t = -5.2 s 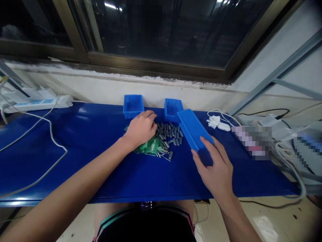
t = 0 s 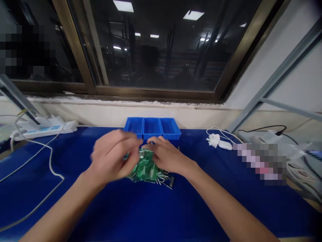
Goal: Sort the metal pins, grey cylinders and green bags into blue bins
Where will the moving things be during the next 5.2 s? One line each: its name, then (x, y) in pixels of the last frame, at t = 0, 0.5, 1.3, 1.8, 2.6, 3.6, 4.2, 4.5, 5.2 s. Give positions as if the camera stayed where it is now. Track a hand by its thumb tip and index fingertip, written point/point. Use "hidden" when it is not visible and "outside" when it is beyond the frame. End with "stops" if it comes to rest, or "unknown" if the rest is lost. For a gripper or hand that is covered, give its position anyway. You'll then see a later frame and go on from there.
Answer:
small green bag: hidden hidden (149, 144) (149, 146) (153, 144) (152, 142) (153, 144) (153, 145) (140, 127)
left hand: (143, 144)/(146, 139) (148, 149)/(148, 142) (152, 151)/(145, 151) (152, 151)/(142, 151) (151, 147)/(147, 148) (152, 147)/(145, 153) (150, 146)/(147, 146) (151, 148)/(150, 146) (138, 130)/(138, 128)
right hand: (156, 154)/(144, 150) (155, 143)/(149, 146) (152, 146)/(152, 146) (150, 147)/(150, 146) (148, 150)/(148, 142) (150, 145)/(151, 149) (149, 147)/(150, 147) (150, 147)/(151, 148) (151, 150)/(150, 137)

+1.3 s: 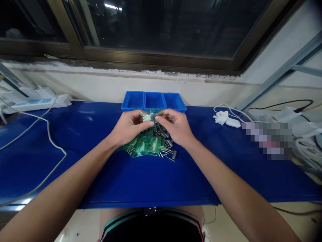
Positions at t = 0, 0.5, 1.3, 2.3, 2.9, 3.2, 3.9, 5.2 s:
small green bag: (151, 116) (150, 118) (155, 116) (155, 114) (156, 116) (156, 117) (141, 97) (132, 103)
left hand: (155, 123)/(147, 124) (154, 123)/(143, 124) (153, 120)/(149, 122) (155, 119)/(146, 126) (152, 118)/(149, 119) (153, 120)/(152, 119) (138, 101)/(138, 99) (144, 119)/(139, 108)
right hand: (154, 118)/(155, 119) (153, 119)/(152, 119) (150, 123)/(149, 115) (152, 117)/(153, 122) (151, 119)/(152, 120) (152, 119)/(153, 121) (153, 124)/(152, 110) (142, 144)/(142, 147)

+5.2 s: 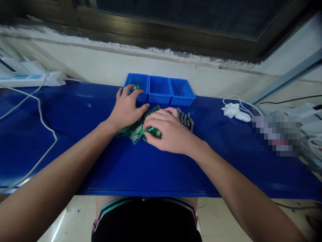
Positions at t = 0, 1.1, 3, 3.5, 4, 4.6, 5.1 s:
small green bag: (153, 132) (153, 113) (153, 98) (155, 99) (157, 101) (161, 100) (151, 81)
left hand: (148, 105)/(143, 93) (148, 84)/(158, 106) (156, 102)/(145, 106) (156, 104)/(147, 108) (157, 105)/(152, 108) (157, 104)/(162, 98) (152, 94)/(151, 81)
right hand: (146, 132)/(146, 135) (159, 102)/(158, 104) unknown

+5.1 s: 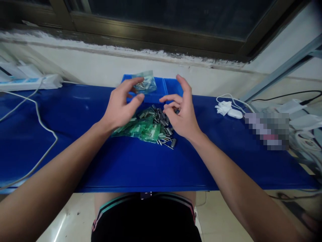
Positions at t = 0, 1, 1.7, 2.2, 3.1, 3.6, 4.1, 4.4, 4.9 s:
small green bag: (144, 82) (131, 89) (131, 89) (131, 89) hidden hidden hidden hidden hidden
small green bag: hidden (153, 131) (150, 114) (149, 104) (148, 97) (136, 92) (131, 91) stops
small green bag: hidden hidden hidden hidden hidden (139, 134) (139, 135) (143, 114) (155, 100)
left hand: (145, 95)/(144, 82) (136, 94)/(130, 93) (145, 96)/(147, 92) (161, 109)/(150, 111) (155, 101)/(148, 102) (142, 102)/(139, 90) (145, 104)/(139, 88) (144, 94)/(144, 87) unknown
right hand: (166, 108)/(167, 80) (147, 130)/(147, 134) (158, 108)/(156, 108) (154, 108)/(158, 101) (155, 107)/(156, 98) (140, 143)/(134, 127) (140, 132)/(138, 133) (149, 113)/(148, 114) (158, 100)/(161, 104)

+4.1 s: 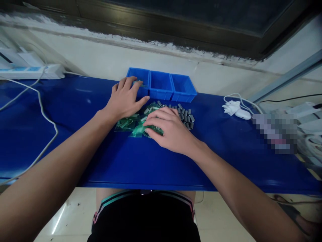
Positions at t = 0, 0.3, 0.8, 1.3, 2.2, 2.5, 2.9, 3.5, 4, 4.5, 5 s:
small green bag: (144, 130) (150, 108) (164, 94) (164, 92) (139, 83) (139, 83) (139, 83) hidden hidden hidden hidden
small green bag: hidden hidden hidden hidden (152, 129) (149, 115) (158, 104) (138, 82) stops
small green bag: hidden hidden hidden hidden hidden (157, 130) (157, 130) (157, 130) (157, 131) (161, 108) (172, 90)
left hand: (151, 98)/(145, 81) (152, 87)/(152, 79) unknown
right hand: (146, 127)/(143, 128) (157, 107)/(155, 109) (168, 94)/(169, 99) (161, 100)/(167, 105) (149, 128)/(144, 128) (157, 111)/(150, 113) (165, 101)/(164, 94) (146, 133)/(143, 131) (154, 133)/(146, 127) (161, 104)/(159, 110) (162, 98)/(163, 93)

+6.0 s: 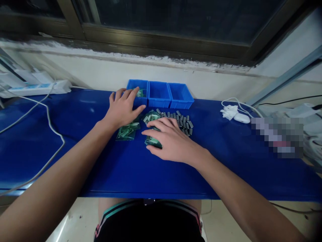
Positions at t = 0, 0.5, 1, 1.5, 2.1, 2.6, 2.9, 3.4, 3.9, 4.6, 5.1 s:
small green bag: (153, 141) (155, 139) (157, 127) (155, 107) (163, 101) (162, 102) (167, 103) (151, 89) (140, 93) (137, 93) (137, 93)
small green bag: hidden hidden (151, 139) (151, 139) (151, 139) (151, 139) (151, 139) (151, 139) (151, 139) (148, 139) (152, 121)
left hand: (145, 106)/(139, 89) (147, 102)/(147, 92) (148, 94)/(156, 101) (166, 109)/(155, 113) (152, 92)/(156, 87) (152, 92)/(160, 102) (154, 93)/(161, 105) (147, 89)/(151, 86) (148, 107)/(141, 89) (139, 99)/(139, 96) (147, 96)/(152, 106)
right hand: (147, 144)/(142, 135) (151, 136)/(144, 134) (158, 122)/(150, 123) (163, 106)/(162, 104) (182, 93)/(167, 97) (173, 97)/(171, 95) (188, 88)/(168, 101) (161, 118)/(160, 104) (153, 142)/(148, 134) (147, 136)/(153, 133) (159, 114)/(162, 119)

